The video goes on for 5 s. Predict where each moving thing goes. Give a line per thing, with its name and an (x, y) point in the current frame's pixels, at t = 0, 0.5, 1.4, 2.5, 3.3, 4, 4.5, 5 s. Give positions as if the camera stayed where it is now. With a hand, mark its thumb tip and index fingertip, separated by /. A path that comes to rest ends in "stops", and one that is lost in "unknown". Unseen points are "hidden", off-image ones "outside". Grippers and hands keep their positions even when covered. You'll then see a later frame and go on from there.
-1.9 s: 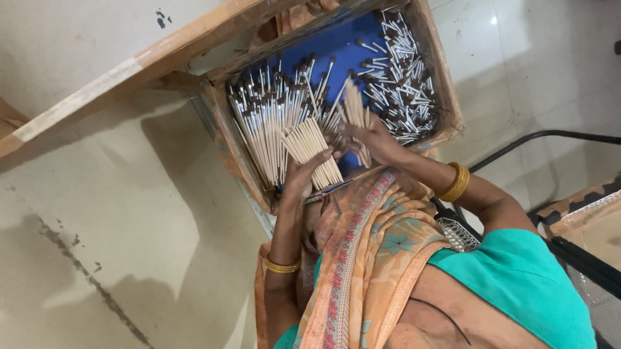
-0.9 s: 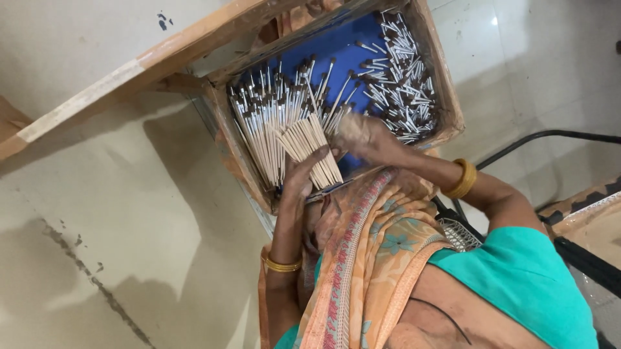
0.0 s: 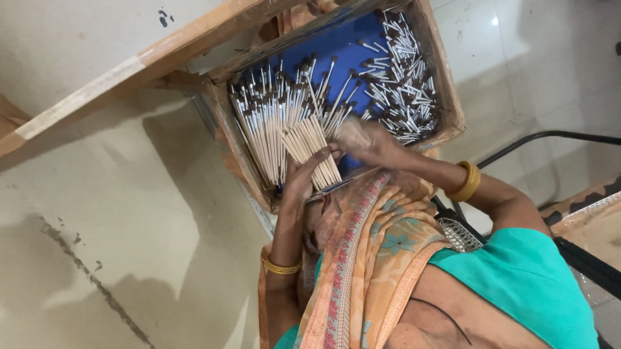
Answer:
bundle of wooden brush handles: (354, 135) (354, 161) (358, 163) (353, 165) (358, 128) (341, 124) (344, 126) (362, 122)
left hand: (325, 152)/(306, 140) (322, 149)/(316, 135) (321, 150)/(301, 145) (322, 149)/(298, 147) (322, 151)/(293, 149) (328, 151)/(316, 137) (329, 153)/(312, 139) (317, 152)/(294, 149)
right hand: (348, 150)/(341, 141) (345, 160)/(331, 158) (350, 160)/(331, 161) (349, 161)/(334, 151) (351, 139)/(347, 131) (327, 138)/(330, 123) (329, 142)/(331, 133) (352, 134)/(351, 122)

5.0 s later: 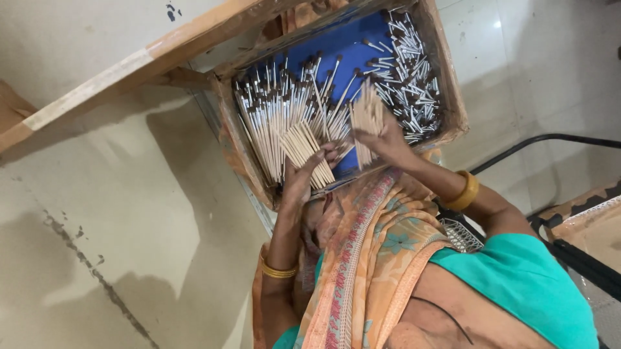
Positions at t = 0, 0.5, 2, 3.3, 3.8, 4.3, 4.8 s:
bundle of wooden brush handles: (366, 123) (352, 162) (351, 130) (330, 135) (354, 138) (346, 160) (343, 127)
left hand: (320, 152)/(297, 149) (325, 150)/(327, 142) (330, 158)/(327, 142) (329, 163)/(329, 145) (317, 160)/(321, 141) (321, 157)/(326, 132) (329, 153)/(327, 140)
right hand: (355, 135)/(355, 123) (340, 154)/(338, 146) (340, 145)/(337, 132) (324, 154)/(325, 141) (350, 154)/(343, 135) (342, 170)/(330, 159) (334, 139)/(335, 133)

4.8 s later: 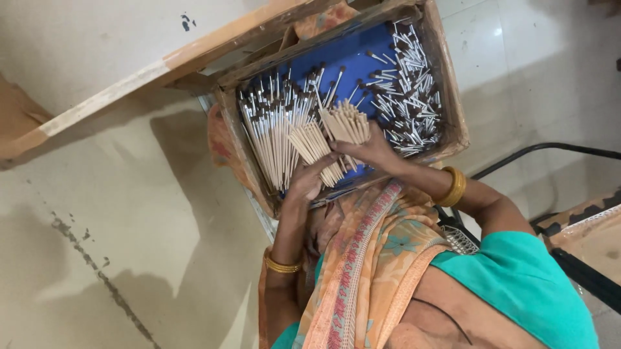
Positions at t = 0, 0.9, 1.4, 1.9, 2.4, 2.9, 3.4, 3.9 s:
bundle of wooden brush handles: (346, 130) (342, 143) (341, 135) (353, 148) (349, 164) (351, 129) (347, 163) (336, 118)
left hand: (331, 156)/(330, 143) (330, 156)/(336, 145) (337, 161)/(335, 142) (327, 153)/(332, 132) (324, 159)/(328, 132) (328, 155)/(332, 137) (328, 158)/(335, 130) (335, 160)/(332, 138)
right hand: (337, 142)/(338, 136) (342, 150)/(338, 134) (341, 152)/(340, 143) (350, 170)/(344, 137) (356, 178)/(334, 166) (343, 149)/(343, 132) (351, 166)/(325, 161) (333, 138)/(331, 117)

